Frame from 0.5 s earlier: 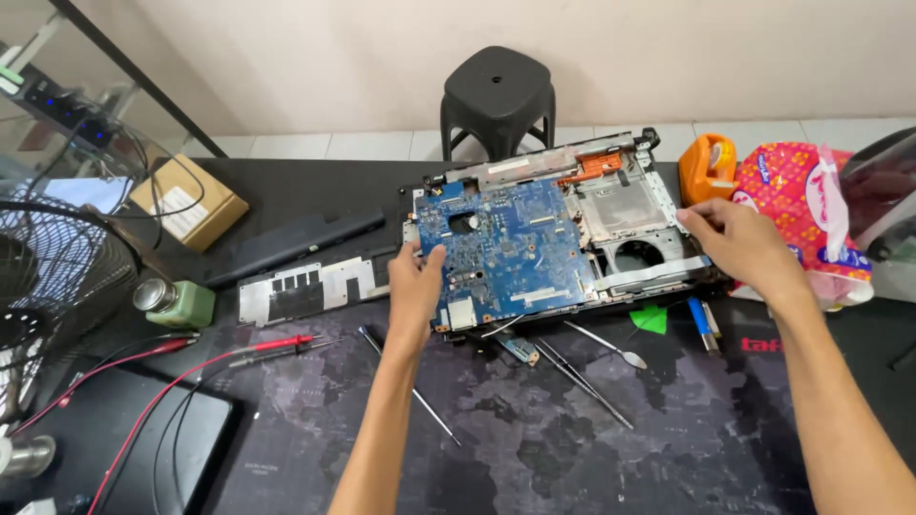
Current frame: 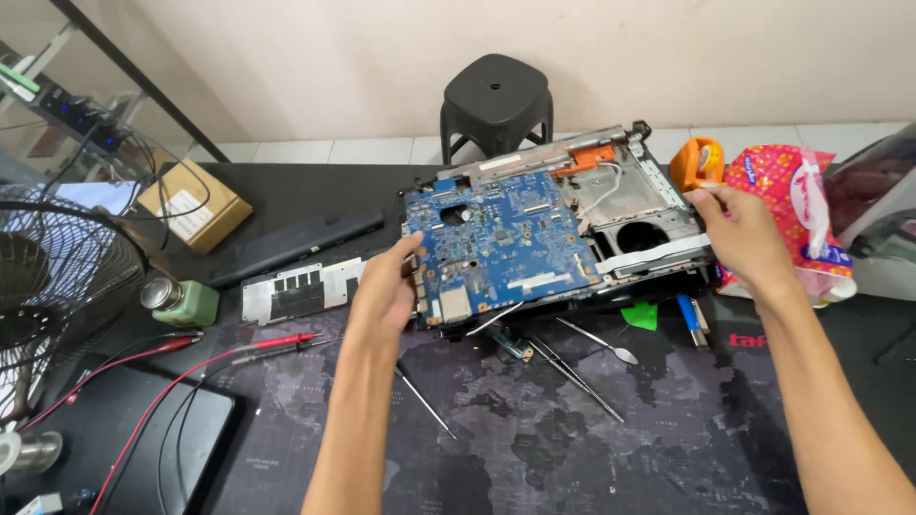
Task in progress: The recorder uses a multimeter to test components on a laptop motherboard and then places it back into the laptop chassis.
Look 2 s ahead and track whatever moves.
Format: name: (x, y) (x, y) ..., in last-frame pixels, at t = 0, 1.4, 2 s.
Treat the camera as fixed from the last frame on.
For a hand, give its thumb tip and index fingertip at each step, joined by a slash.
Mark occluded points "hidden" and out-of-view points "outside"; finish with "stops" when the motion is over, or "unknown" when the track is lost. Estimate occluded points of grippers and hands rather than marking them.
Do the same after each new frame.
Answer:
laptop chassis with blue motherboard: (551, 232) (375, 253) (401, 248)
black Acer laptop screen: hidden (602, 224) (640, 206)
left hand: (415, 237)/(421, 245) (237, 318)/(264, 306) (258, 315)/(285, 309)
right hand: (693, 192)/(689, 192) (679, 210)/(685, 210) (758, 185)/(750, 174)

